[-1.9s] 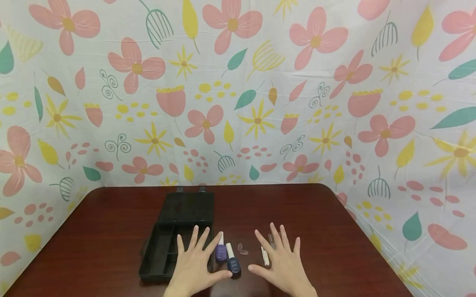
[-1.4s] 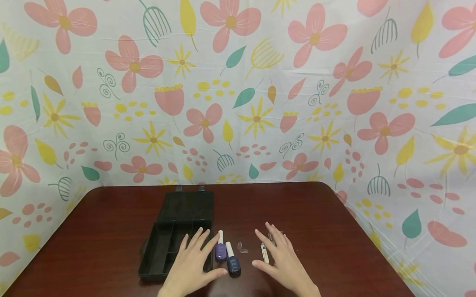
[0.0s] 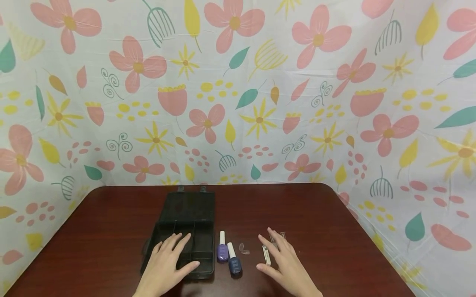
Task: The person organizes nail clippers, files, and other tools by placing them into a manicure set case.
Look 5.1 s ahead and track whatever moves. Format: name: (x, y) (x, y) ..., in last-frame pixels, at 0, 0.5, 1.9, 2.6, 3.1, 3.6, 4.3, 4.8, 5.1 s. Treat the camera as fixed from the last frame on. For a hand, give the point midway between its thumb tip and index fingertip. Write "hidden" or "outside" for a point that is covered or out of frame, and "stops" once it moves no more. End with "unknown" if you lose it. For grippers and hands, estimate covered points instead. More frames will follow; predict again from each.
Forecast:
left hand: (202, 248) (190, 249) (154, 256) (154, 260) stops
right hand: (266, 250) (266, 250) (265, 253) (266, 254) (271, 253) (278, 250) (291, 250) (292, 246) (292, 245)

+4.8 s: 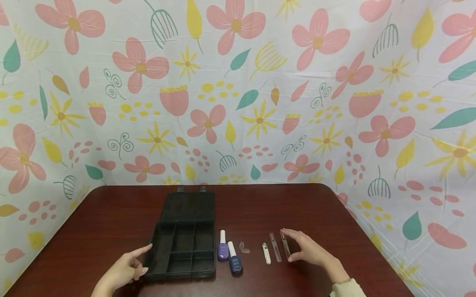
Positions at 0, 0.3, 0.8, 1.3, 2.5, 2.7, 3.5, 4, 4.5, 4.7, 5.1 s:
clear glass nail file: (286, 246) (286, 246) (286, 244) (286, 245) (287, 240) (285, 237) (271, 231) (263, 229) (253, 226) (247, 227) (237, 226)
right hand: (292, 245) (292, 244) (291, 242) (291, 243) (294, 233) (294, 229) (282, 223) (274, 221) (263, 218) (259, 217) (249, 216)

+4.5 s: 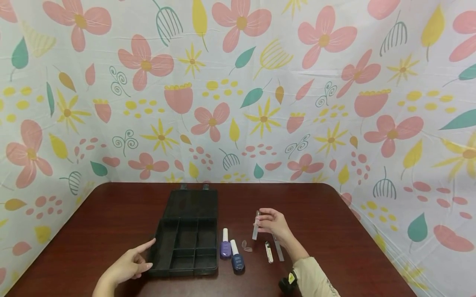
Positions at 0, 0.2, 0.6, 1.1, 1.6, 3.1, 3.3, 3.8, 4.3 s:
clear glass nail file: (256, 225) (250, 225) (241, 224) (227, 222) (213, 224) (200, 234) (200, 235) stops
right hand: (266, 217) (261, 216) (252, 215) (237, 213) (224, 213) (208, 228) stops

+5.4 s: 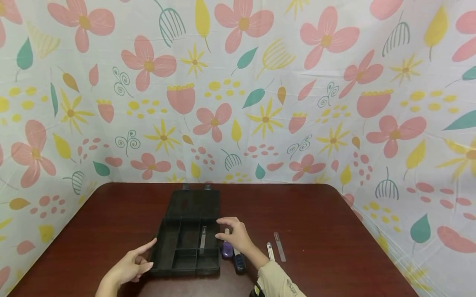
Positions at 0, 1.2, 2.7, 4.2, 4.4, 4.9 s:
right hand: (224, 228) (250, 228) (282, 238) (286, 245) stops

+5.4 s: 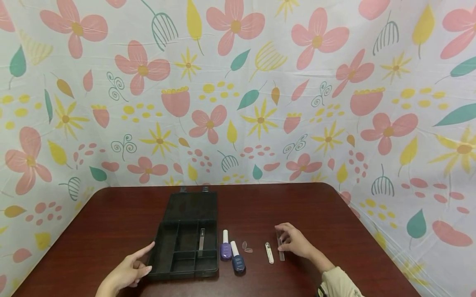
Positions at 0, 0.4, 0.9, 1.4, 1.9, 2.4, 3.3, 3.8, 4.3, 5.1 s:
clear glass nail file: (280, 245) (280, 244) (276, 242) (266, 238) (258, 236) (251, 235) (240, 231) (232, 229) (221, 228) (208, 236)
right hand: (284, 238) (286, 235) (283, 232) (274, 228) (267, 226) (260, 225) (249, 220) (240, 217) (232, 216) (219, 222)

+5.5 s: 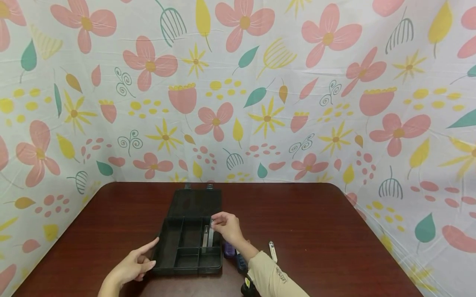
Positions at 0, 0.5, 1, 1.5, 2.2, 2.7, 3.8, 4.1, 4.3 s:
right hand: (220, 223) (219, 225) (222, 225) (224, 226) (237, 224) (249, 226) (269, 239) (275, 244) (277, 247)

